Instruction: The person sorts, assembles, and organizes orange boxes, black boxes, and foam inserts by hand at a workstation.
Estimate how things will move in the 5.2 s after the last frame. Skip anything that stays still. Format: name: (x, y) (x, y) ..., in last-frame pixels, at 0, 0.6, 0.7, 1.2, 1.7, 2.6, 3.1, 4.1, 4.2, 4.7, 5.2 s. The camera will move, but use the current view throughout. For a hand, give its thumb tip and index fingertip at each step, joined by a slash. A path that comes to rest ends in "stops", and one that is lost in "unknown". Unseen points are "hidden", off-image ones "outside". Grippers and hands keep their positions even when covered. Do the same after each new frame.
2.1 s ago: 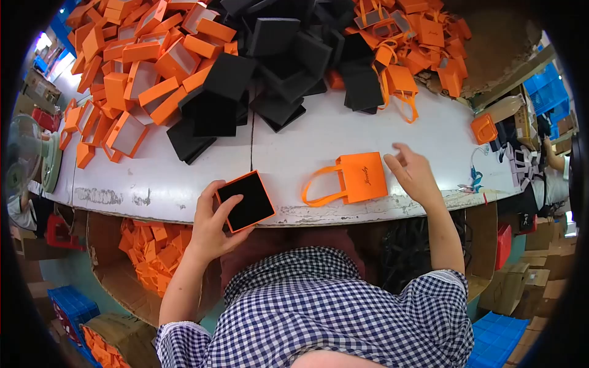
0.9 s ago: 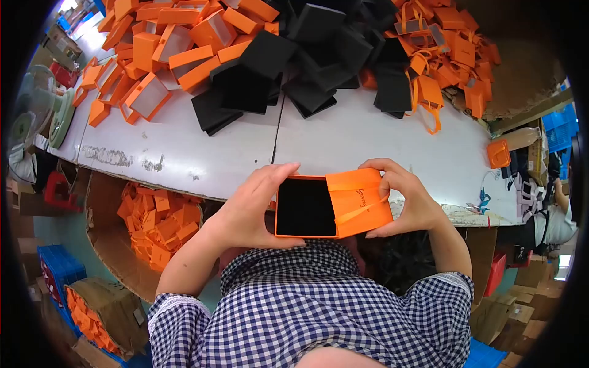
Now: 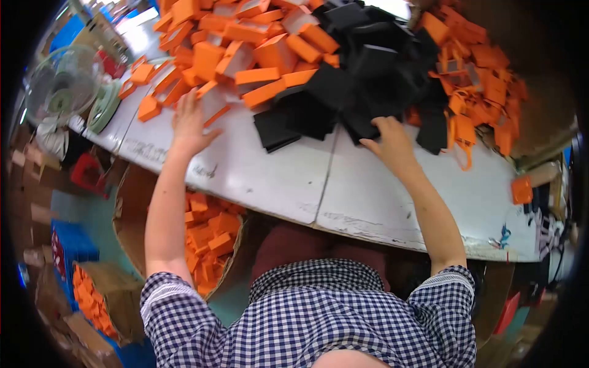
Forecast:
orange box tray: (212, 103) (350, 214) (355, 209) (360, 207) (342, 207) (336, 204) (327, 202) hidden hidden hidden hidden
black foam insert: (362, 124) (353, 205) (355, 206) (357, 207) (343, 206) (333, 204) (324, 203) hidden hidden hidden hidden
orange box sleeve with ribbon handles: (464, 130) (464, 130) (464, 130) (465, 130) (476, 145) (401, 211) (404, 210) (242, 228) hidden hidden hidden
orange box tray: (172, 93) (172, 93) (172, 93) (172, 93) (172, 93) (172, 93) (172, 93) (172, 93) (172, 93) (205, 144) (364, 206)
black foam insert: hidden (357, 150) (357, 150) (357, 150) (357, 150) (357, 150) (357, 150) (357, 150) (357, 150) (377, 199) (350, 210)
left hand: (217, 133)/(202, 100) (342, 234)/(336, 170) (347, 233)/(349, 177) (341, 231)/(356, 204) (333, 230)/(340, 201) (327, 230)/(334, 184) (319, 231)/(308, 169) (243, 262)/(222, 178) (223, 209)/(193, 147) (205, 161)/(198, 153) (351, 236)/(347, 180)
right hand: (363, 141)/(374, 124) (371, 198)/(370, 189) (369, 207)/(370, 196) (455, 144)/(476, 130) (479, 156)/(484, 138) (391, 202)/(393, 186) (408, 238)/(423, 224) (362, 217)/(367, 170) (357, 195)/(362, 155) (378, 221)/(381, 191) (349, 243)/(355, 202)

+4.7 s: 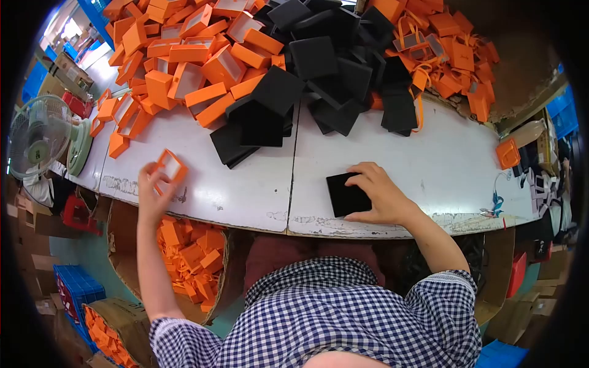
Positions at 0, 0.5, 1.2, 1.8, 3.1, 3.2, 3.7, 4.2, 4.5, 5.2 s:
orange box tray: (169, 171) (323, 211) (322, 206) (317, 203) (295, 203) (309, 212) hidden hidden hidden hidden
black foam insert: (349, 194) (321, 211) (318, 207) (313, 204) (291, 204) (306, 211) hidden hidden hidden hidden
orange box sleeve with ribbon handles: (421, 79) (421, 79) (423, 77) (429, 162) (391, 193) (384, 200) (336, 237) hidden hidden hidden
orange box tray: (188, 81) (188, 81) (188, 81) (188, 81) (188, 81) (188, 81) (188, 81) (188, 81) (187, 73) (136, 80)
black foam insert: (399, 110) (399, 110) (399, 110) (399, 110) (399, 110) (399, 110) (399, 110) (399, 110) (387, 120) (398, 94)
left hand: (174, 187)/(166, 181) (325, 238)/(309, 183) (320, 234)/(331, 216) (317, 240)/(319, 214) (299, 234)/(280, 183) (308, 245)/(289, 181) (338, 277)/(324, 191) (190, 185)/(155, 147) (190, 103)/(184, 75) (148, 101)/(110, 79)
right hand: (351, 217)/(349, 186) (325, 244)/(323, 203) (414, 81)/(428, 86) (424, 178)/(438, 170) (398, 220)/(411, 197) (392, 228)/(405, 200) (344, 266)/(354, 232) (380, 131)/(402, 99) (394, 139)/(400, 112) (406, 114)/(411, 97)

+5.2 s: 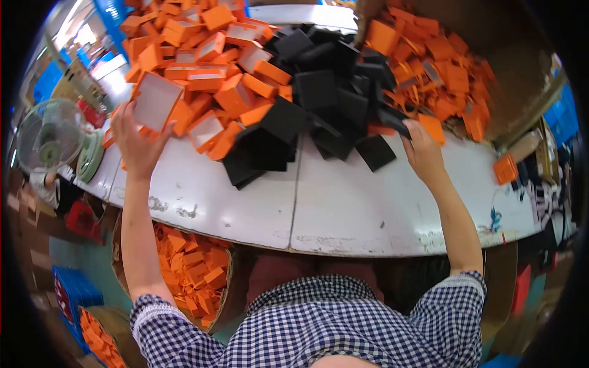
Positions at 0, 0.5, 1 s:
orange box tray: (156, 101) (317, 228) (331, 225)
black foam insert: (394, 121) (385, 135) (332, 221)
left hand: (166, 122)/(133, 98) (310, 253)/(304, 206) (323, 246)/(321, 203)
right hand: (400, 140)/(404, 123) (384, 141)/(386, 128) (340, 222)/(341, 203)

